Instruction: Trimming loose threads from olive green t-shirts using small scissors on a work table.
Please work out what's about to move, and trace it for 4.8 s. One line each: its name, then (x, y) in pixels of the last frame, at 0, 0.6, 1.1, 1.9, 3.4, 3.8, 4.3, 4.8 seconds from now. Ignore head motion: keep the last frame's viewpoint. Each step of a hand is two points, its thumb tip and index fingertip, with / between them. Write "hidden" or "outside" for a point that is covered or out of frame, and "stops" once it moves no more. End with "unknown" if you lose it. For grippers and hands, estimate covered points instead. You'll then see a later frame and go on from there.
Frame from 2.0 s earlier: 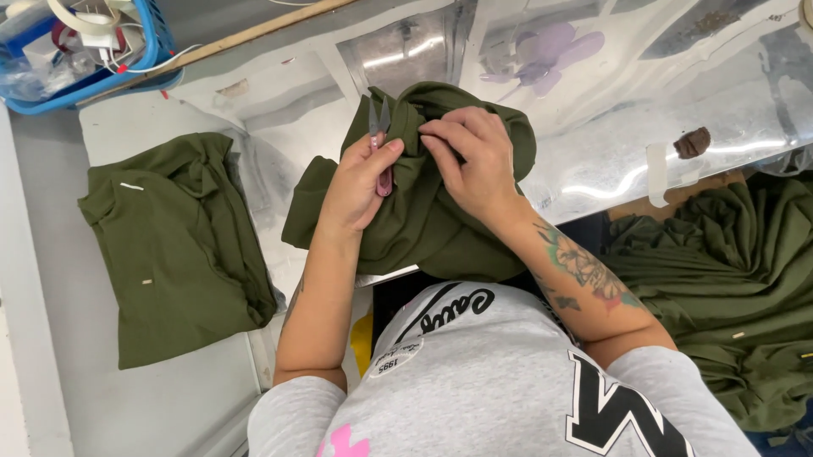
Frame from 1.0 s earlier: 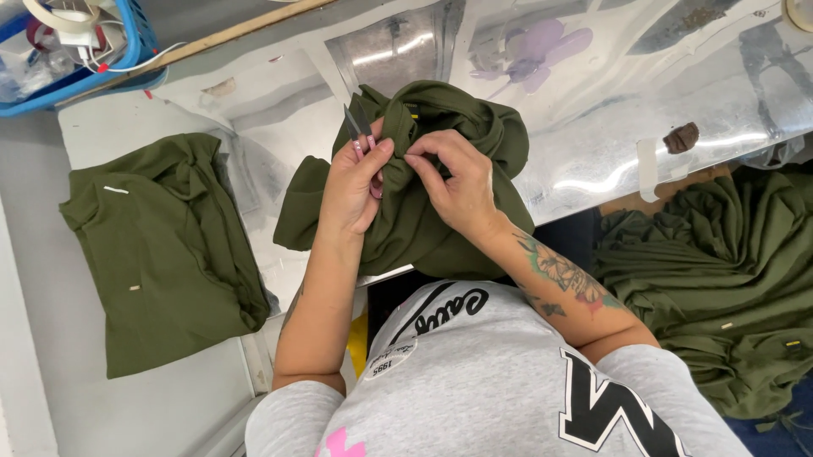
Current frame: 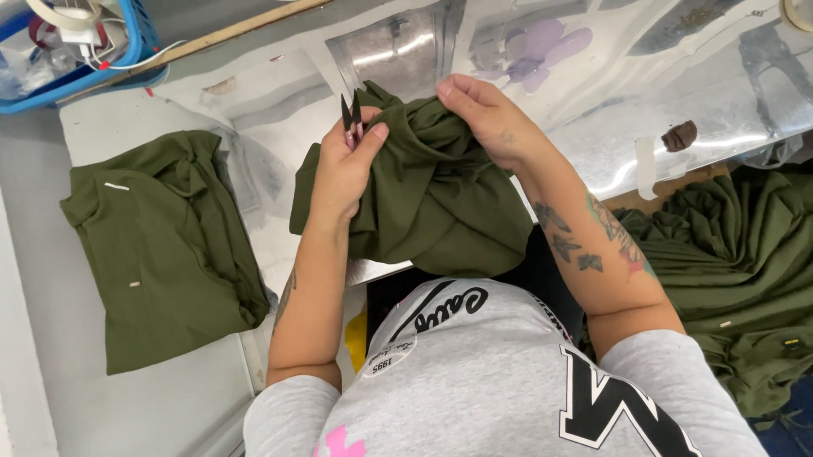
pink-handled thread snips: (353, 127) (383, 145) (408, 171) (383, 166) (426, 150) (427, 151) (421, 149) (420, 149)
left hand: (381, 128)/(385, 115) (396, 128)/(399, 122) (422, 146)/(426, 143) (404, 146)/(409, 146) (431, 158)/(424, 137) (432, 160)/(425, 139) (424, 159)/(421, 142) (425, 159)/(419, 141)
right hand: (437, 90)/(445, 111) (430, 116)/(433, 131) (430, 120)/(447, 132) (435, 107)/(447, 128) (440, 108)/(446, 132) (438, 110)/(444, 133) (437, 112)/(437, 134) (440, 116)/(436, 134)

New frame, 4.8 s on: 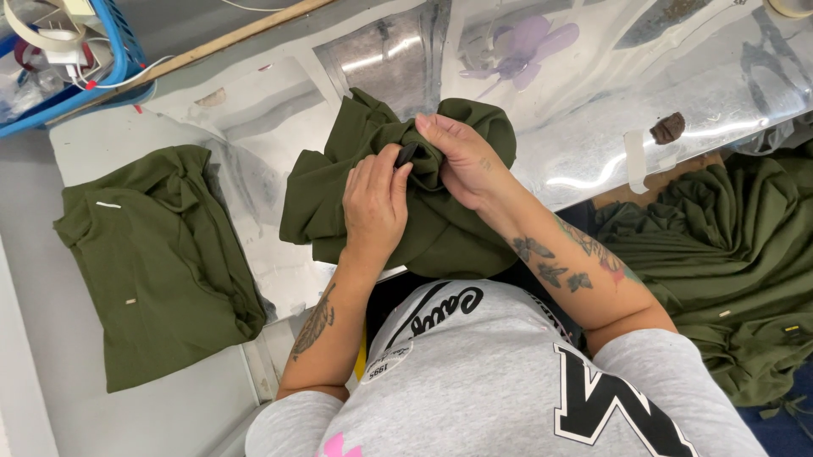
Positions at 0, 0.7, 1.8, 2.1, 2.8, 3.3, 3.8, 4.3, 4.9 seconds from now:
pink-handled thread snips: (403, 156) (401, 157) (402, 157) (400, 158) (393, 155) (367, 169) (393, 186) (375, 167) (398, 153)
left hand: (408, 166)/(401, 148) (406, 166)/(402, 147) (406, 166)/(402, 148) (404, 164)/(400, 145) (398, 162)/(394, 144) (382, 145)/(388, 147) (395, 151)/(398, 151) (398, 158)/(379, 128) (398, 161)/(395, 128)

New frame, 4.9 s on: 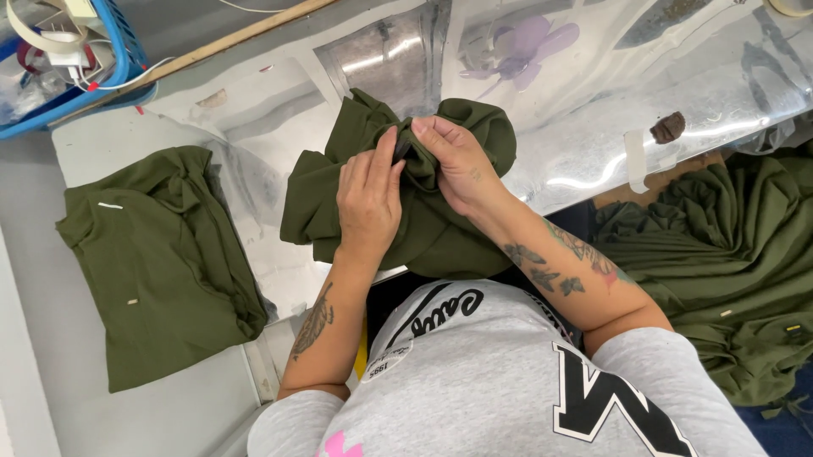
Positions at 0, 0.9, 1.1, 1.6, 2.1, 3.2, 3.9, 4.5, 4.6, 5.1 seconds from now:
olive green t-shirt: (412, 197) (396, 193) (396, 191) (398, 192) (402, 195) (412, 204) (413, 205) (413, 204) (414, 204) (422, 201)
pink-handled thread snips: (398, 152) (279, 153) (266, 155) (308, 166) (366, 145) (398, 163) (400, 161) (404, 155) (402, 155) (408, 149)
left hand: (398, 161)/(394, 128) (317, 143)/(306, 131) (294, 143)/(291, 139) (325, 157)/(314, 123) (392, 133)/(395, 126) (401, 169)/(415, 171) (403, 166)/(417, 172) (408, 161)/(416, 172) (406, 159)/(420, 170) (412, 163)/(406, 171)
right hand: (420, 123)/(413, 135) (409, 149)/(414, 110) (428, 155)/(433, 138) (414, 158)/(418, 124) (435, 147)/(428, 102) (418, 137)/(430, 87) (421, 136)/(426, 93) (424, 134)/(427, 91) (426, 131)/(426, 91) (420, 134)/(424, 95)

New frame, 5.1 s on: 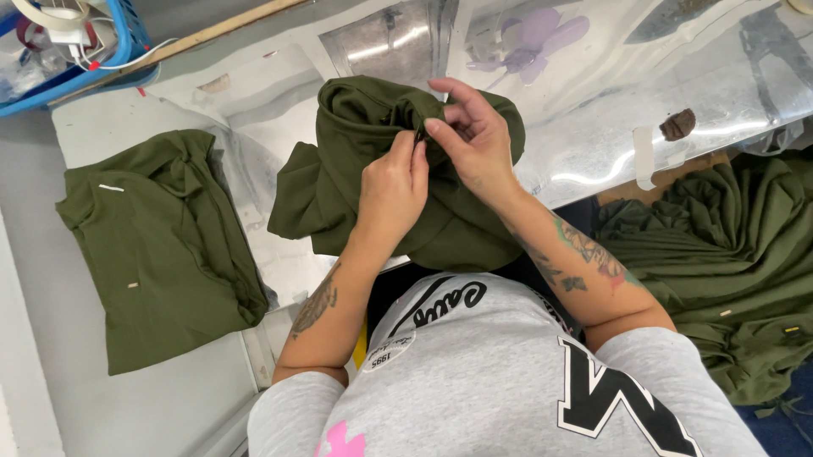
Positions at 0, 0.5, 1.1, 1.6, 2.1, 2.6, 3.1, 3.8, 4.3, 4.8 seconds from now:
olive green t-shirt: (429, 193) (408, 186) (413, 189) (413, 186) (413, 187) (423, 171) (428, 74) (424, 96) (423, 90) (413, 102)
pink-handled thread snips: (417, 140) (394, 92) (374, 81) (378, 88) (377, 90) (369, 125) (194, 59) (354, 170) (328, 163) (312, 172)
left hand: (421, 154)/(415, 162) (417, 99)/(418, 66) (404, 87)/(403, 76) (406, 95)/(406, 84) (406, 97)/(405, 87) (384, 141)/(381, 112) (197, 33)/(194, 55) (368, 182)/(362, 148) (333, 163)/(344, 156) (314, 172)/(323, 161)
right hand: (430, 125)/(436, 85) (446, 108)/(437, 61) (445, 117)/(434, 122) (444, 116)/(444, 126) (440, 144)/(445, 133) (529, 70)/(524, 53) unknown

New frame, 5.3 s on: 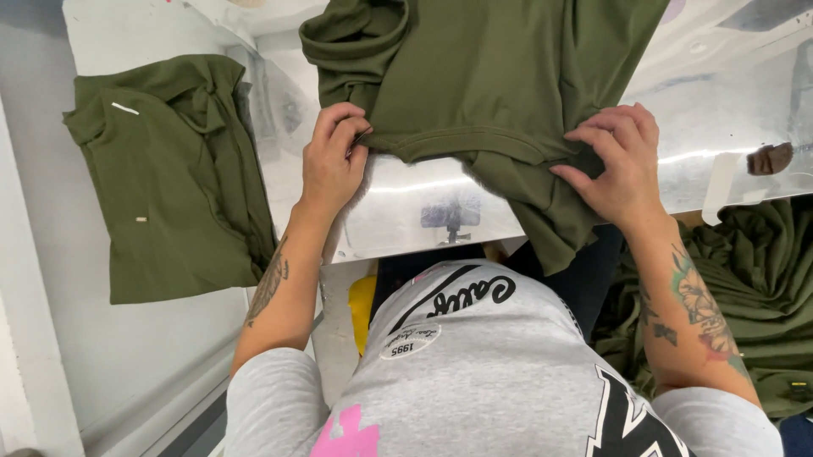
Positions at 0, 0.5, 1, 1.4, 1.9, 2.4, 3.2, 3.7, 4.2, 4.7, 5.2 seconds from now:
olive green t-shirt: (476, 83) (476, 81) (480, 80) (477, 78) (476, 81) (476, 75) (472, 66) (507, 107) (432, 137) stops
pink-handled thread snips: (354, 143) (359, 154) (383, 170) (393, 166) (424, 156) (453, 146) (393, 145) (350, 102) (298, 49) (363, 109) (475, 194)
small brown fabric scrap: (769, 159) (769, 159) (769, 159) (769, 159) (769, 159) (769, 159) (769, 159) (769, 159) (769, 159) (788, 148) (505, 200)
left hand: (357, 134)/(365, 131) (368, 144)/(370, 134) (387, 176)/(386, 145) (394, 165)/(396, 136) (416, 140)/(412, 104) (453, 134)/(464, 127) (402, 153)/(407, 104) (191, 53)/(182, 11) (318, 50)/(311, 23) (395, 105)/(398, 93) (501, 202)/(508, 184)
right hand: (552, 159)/(572, 135) (426, 152)/(419, 161) (424, 150)/(424, 158) (423, 150)/(425, 156) (431, 175)/(427, 176) (497, 143)/(506, 111) (561, 144)/(568, 88) unknown

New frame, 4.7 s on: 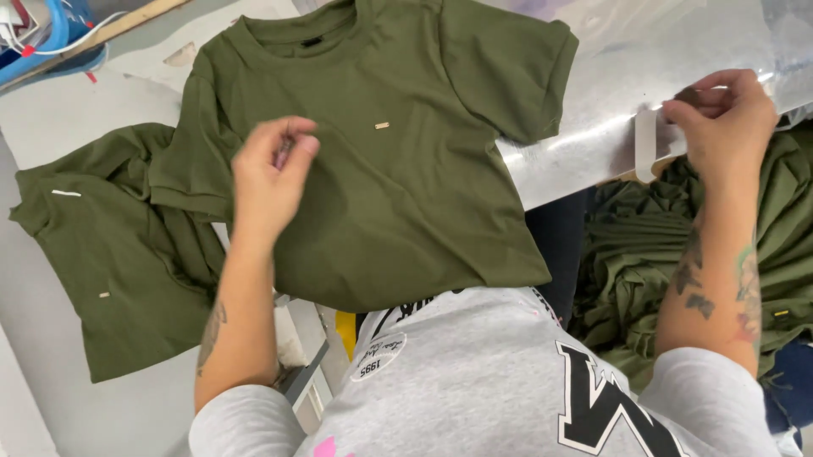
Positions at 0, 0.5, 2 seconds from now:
pink-handled thread snips: (283, 152) (405, 209) (442, 141)
small brown fabric scrap: (692, 102) (434, 208) hidden
left hand: (313, 141)/(314, 129) (432, 211)/(433, 193) (458, 156)/(456, 122)
right hand: (660, 107)/(695, 89) (453, 218)/(448, 134) (569, 111)/(568, 113)

